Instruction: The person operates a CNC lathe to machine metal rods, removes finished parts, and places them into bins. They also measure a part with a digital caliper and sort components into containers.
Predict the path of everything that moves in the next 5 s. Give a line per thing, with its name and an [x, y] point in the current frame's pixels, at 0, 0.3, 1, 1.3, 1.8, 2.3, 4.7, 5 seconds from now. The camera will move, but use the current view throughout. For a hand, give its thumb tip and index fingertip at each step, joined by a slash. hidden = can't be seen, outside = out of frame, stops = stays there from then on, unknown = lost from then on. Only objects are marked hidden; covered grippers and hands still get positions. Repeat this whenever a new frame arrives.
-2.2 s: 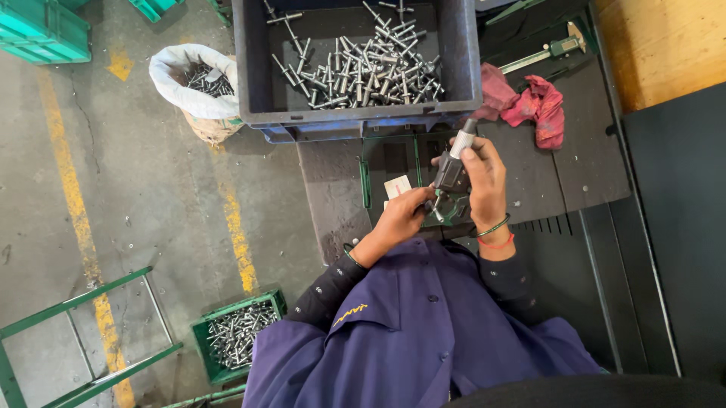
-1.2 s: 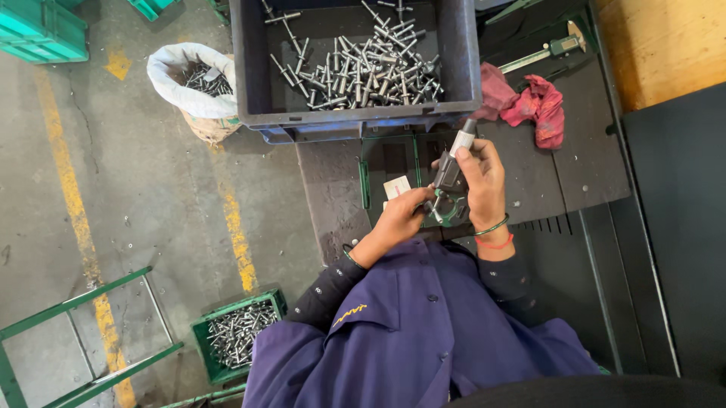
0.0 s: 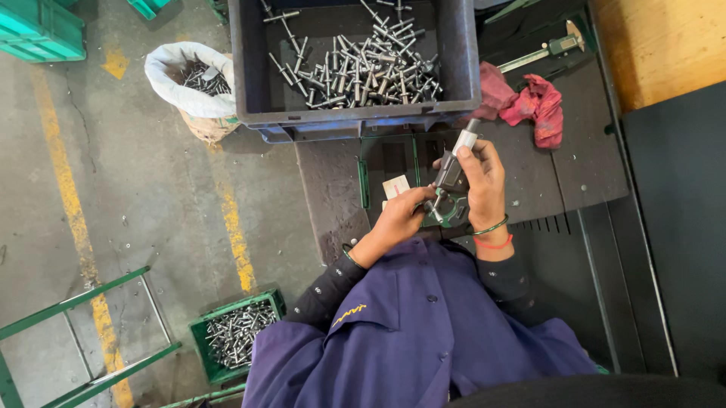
right hand: [464, 149]/[459, 148] [465, 149]/[459, 148] [475, 155]/[460, 154] [474, 157]/[461, 154] [479, 159]/[460, 153] [470, 156]/[464, 153] outside outside

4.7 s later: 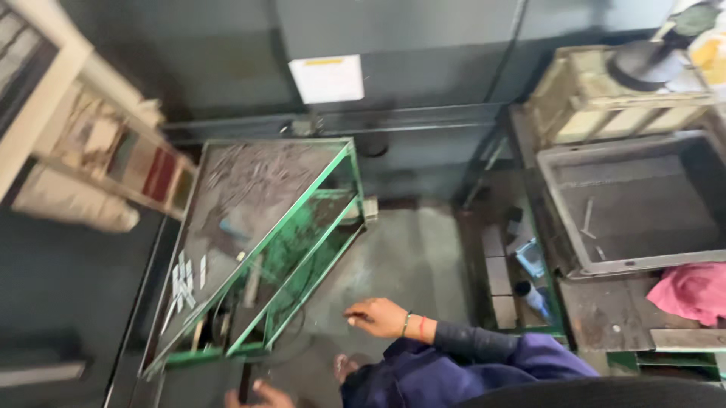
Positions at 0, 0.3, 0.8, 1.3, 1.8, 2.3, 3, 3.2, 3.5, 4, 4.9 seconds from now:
gray sliding lathe door with window: [397, 40] [397, 40] [397, 40] outside outside outside [195, 3] [192, 10] [189, 14] [186, 18] [223, 37]
dark unmachined metal rod: [351, 314] [386, 229] [440, 178] [444, 128] [457, 15] outside outside outside outside outside hidden
right hand: [351, 325]/[346, 317] [391, 236]/[386, 227] [436, 179]/[439, 175] [444, 131]/[446, 127] [464, 17]/[459, 15] outside outside outside outside outside outside

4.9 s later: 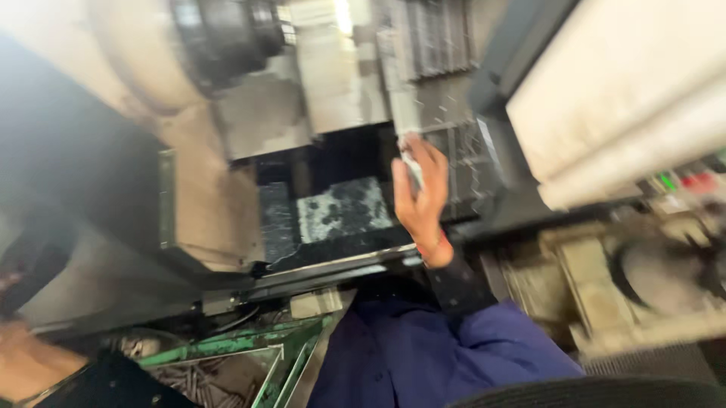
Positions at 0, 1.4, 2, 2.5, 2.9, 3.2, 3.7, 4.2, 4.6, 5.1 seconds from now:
gray sliding lathe door with window: [68, 204] [278, 107] outside stops
shiny machined metal rod: [411, 168] [441, 281] [365, 309] [297, 334] outside outside outside outside stops
left hand: [15, 256]/[3, 265] [480, 171]/[456, 179] [455, 209]/[428, 178] outside outside outside outside outside outside outside
right hand: [401, 162]/[411, 139] [431, 280]/[433, 266] [376, 290]/[368, 279] [299, 331]/[287, 324] outside outside outside outside outside outside

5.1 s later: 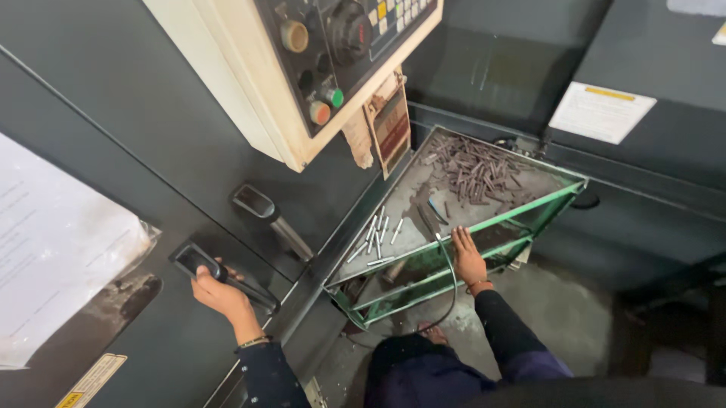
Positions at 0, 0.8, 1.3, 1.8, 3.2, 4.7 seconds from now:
left hand: [200, 269]/[216, 262] [169, 274]/[191, 269] [179, 254]/[197, 250] [302, 282]/[272, 286] outside outside
right hand: [451, 244]/[450, 221] outside outside outside outside outside

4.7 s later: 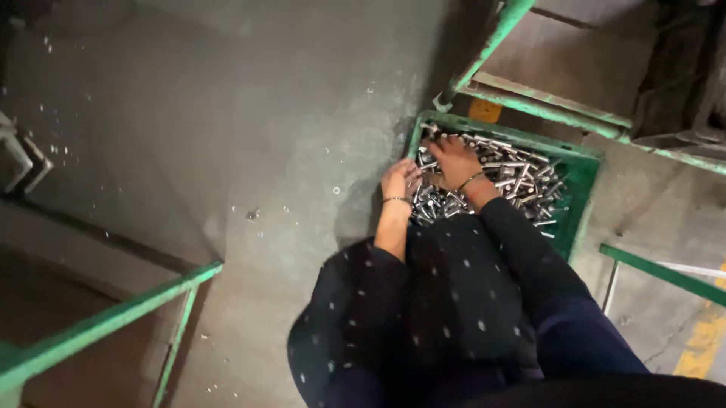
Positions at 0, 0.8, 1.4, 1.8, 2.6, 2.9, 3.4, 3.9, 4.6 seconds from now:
handful of flanged steel pins: [417, 172] [420, 163] [410, 185] [406, 180] [401, 177] [404, 183] [428, 185] [437, 187] [439, 194]
left hand: [410, 146]/[414, 139] [409, 149]/[415, 145] [397, 156]/[419, 156] [389, 155]/[409, 160] [378, 151]/[403, 153] [385, 153]/[405, 156] [420, 156]/[435, 162] [422, 172]/[444, 160] [422, 171]/[438, 166]
right hand: [409, 176]/[405, 127] [423, 162]/[419, 138] [417, 194]/[419, 167] [433, 204]/[435, 156] [426, 192]/[431, 158] [429, 188]/[428, 158] [447, 181]/[461, 159] [427, 192]/[442, 171] [467, 152]/[491, 125]

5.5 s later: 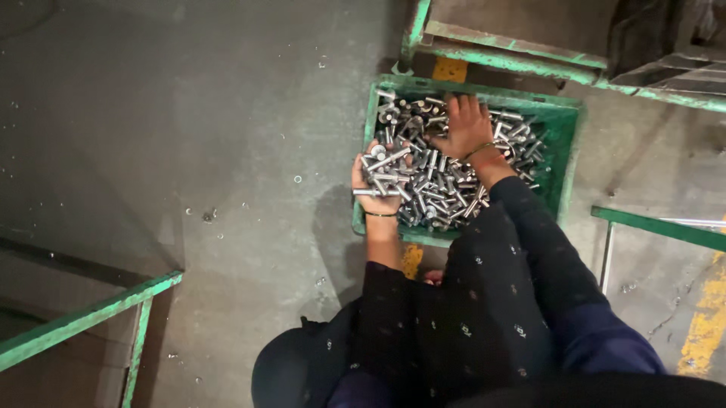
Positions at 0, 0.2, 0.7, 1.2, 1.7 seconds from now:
right hand: [421, 134]/[442, 87] [418, 134]/[442, 87] [426, 125]/[437, 91] [424, 123]/[431, 91] [423, 130]/[431, 97]

